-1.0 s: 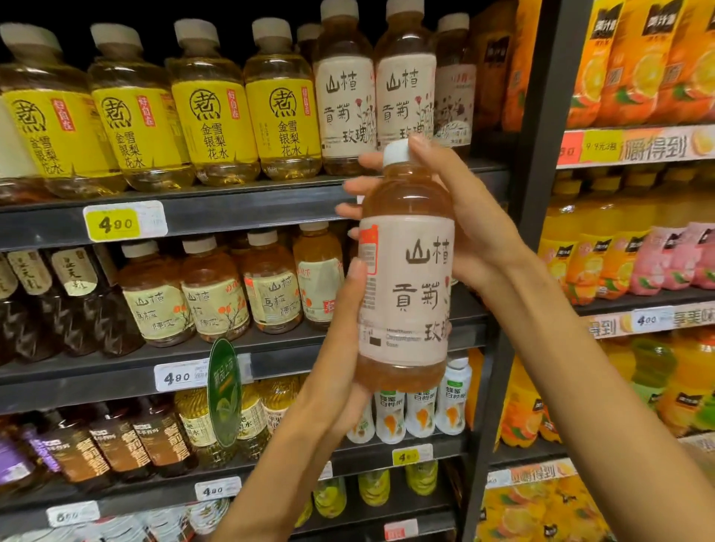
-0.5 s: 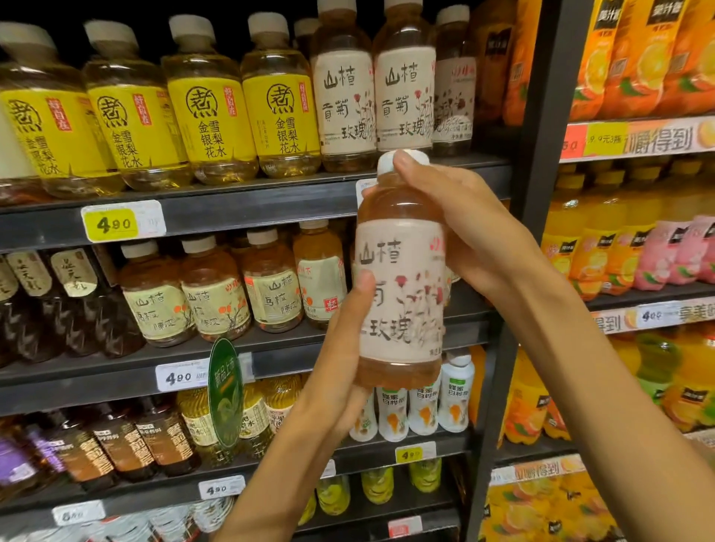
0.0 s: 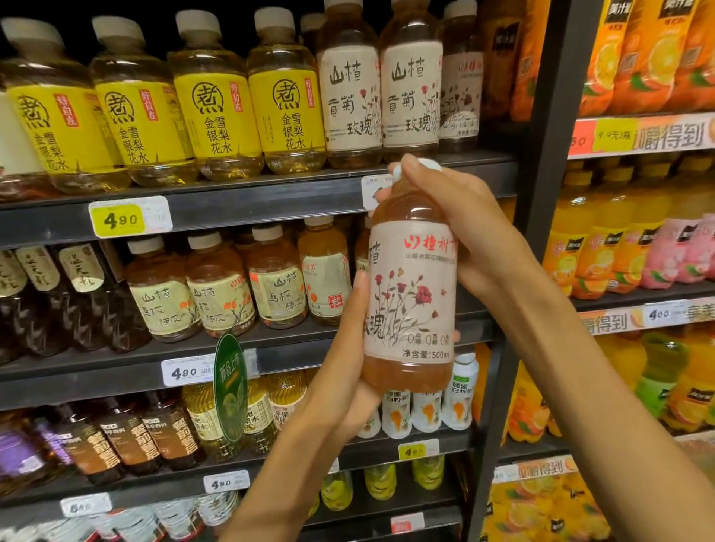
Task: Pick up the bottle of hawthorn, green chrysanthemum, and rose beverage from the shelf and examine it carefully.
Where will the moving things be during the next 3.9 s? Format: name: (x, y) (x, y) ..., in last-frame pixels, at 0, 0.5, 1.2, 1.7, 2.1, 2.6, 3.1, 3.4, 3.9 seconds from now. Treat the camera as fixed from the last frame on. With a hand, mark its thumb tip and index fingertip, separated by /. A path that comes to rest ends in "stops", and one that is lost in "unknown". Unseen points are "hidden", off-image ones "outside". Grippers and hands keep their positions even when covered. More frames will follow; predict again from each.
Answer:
hawthorn chrysanthemum rose drink bottle with white label: (411, 279) (415, 305) (424, 231) (460, 154) (489, 66) (476, 69) (474, 72) stops
left hand: (376, 275)/(421, 276) (376, 267)/(428, 280) (433, 304)/(401, 231) (460, 244)/(419, 170) (488, 150)/(435, 95) (492, 135)/(435, 97) (484, 138)/(446, 93) (453, 138)/(451, 106) (430, 122)/(401, 53)
right hand: (398, 164)/(386, 179) (395, 222)/(380, 247) (394, 236)/(423, 152) (430, 145)/(478, 73) (471, 14)/outside (468, 17)/outside (484, 16)/(493, 12) (478, 29)/(498, 5) (451, 120)/(499, 62)

